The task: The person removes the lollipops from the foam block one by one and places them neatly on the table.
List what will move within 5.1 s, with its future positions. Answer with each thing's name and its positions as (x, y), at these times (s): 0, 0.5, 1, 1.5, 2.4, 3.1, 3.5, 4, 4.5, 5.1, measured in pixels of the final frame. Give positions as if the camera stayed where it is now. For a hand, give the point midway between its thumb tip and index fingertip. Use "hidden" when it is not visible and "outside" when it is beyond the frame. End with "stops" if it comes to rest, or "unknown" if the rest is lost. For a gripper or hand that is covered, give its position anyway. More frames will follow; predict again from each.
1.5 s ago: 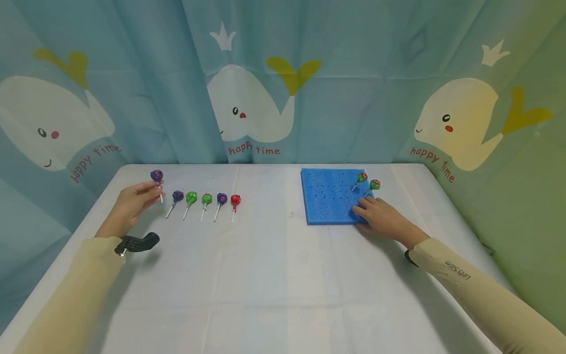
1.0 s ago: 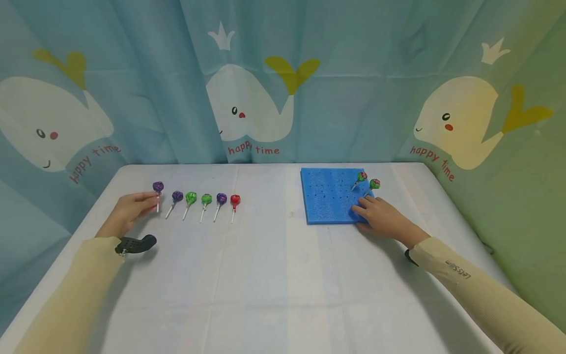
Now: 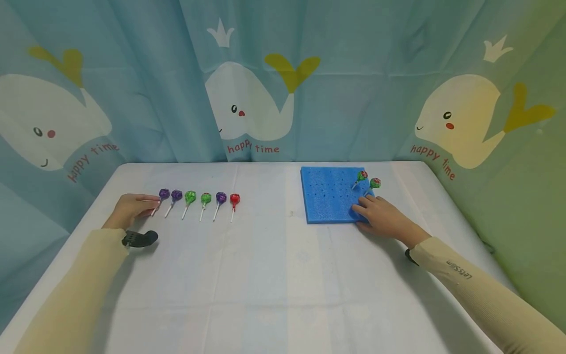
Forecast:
left hand: (156, 203) (156, 202) (151, 201) (149, 195) (194, 176) (248, 171) (285, 176) (317, 174) (341, 176) (352, 176)

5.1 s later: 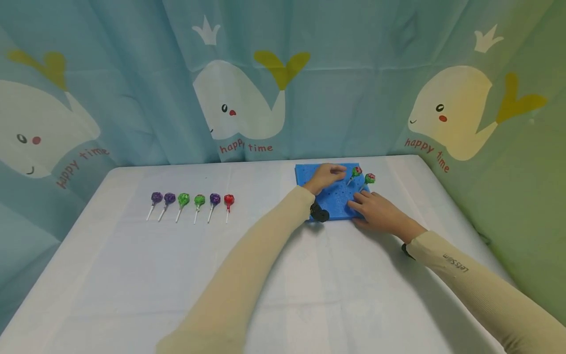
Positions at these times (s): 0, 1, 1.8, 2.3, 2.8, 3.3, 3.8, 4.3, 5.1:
green and red lollipop: (356, 172) (352, 173) (349, 174) (343, 167) (339, 174) (330, 178) (309, 178) (282, 179) (250, 188)
left hand: (347, 172) (354, 176) (349, 175) (347, 170) (341, 179) (332, 184) (311, 184) (284, 187) (248, 196)

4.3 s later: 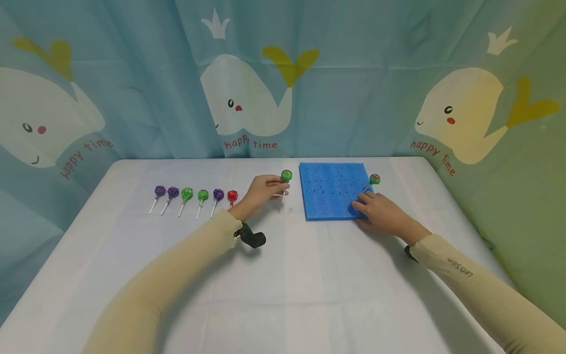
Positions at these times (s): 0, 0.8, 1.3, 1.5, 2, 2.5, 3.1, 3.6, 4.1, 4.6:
green and red lollipop: (287, 177) (254, 185) (247, 190) (247, 193) (245, 196) (246, 196) stops
left hand: (288, 185) (252, 193) (246, 200) (245, 202) (243, 205) (245, 205) (245, 205) (244, 204) (246, 196) (266, 186)

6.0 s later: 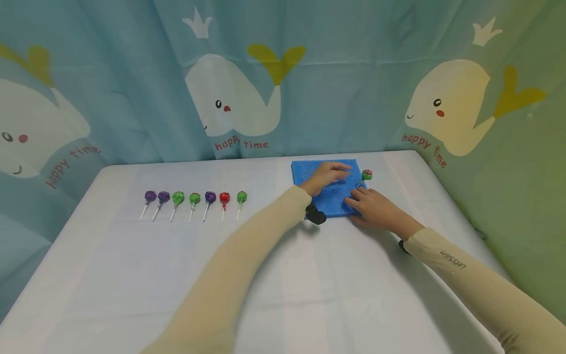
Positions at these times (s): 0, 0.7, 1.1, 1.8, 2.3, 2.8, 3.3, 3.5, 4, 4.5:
green and red lollipop: (366, 176) (366, 176) (359, 176) (357, 176) (355, 165) (335, 170) (304, 181) (295, 185) (273, 188) (251, 189)
left hand: (350, 170) (365, 173) (362, 176) (358, 177) (357, 167) (336, 174) (304, 188) (296, 190) (274, 194) (251, 195)

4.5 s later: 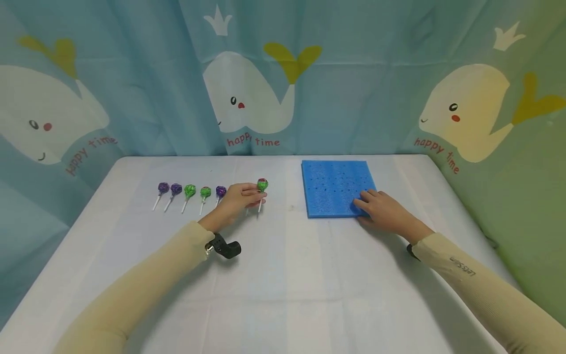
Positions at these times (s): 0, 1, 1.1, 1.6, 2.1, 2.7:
green and red lollipop: (262, 186) (181, 172) (170, 170) (147, 174) (144, 185) (149, 188)
left hand: (261, 192) (180, 179) (171, 177) (148, 181) (139, 192) (143, 194)

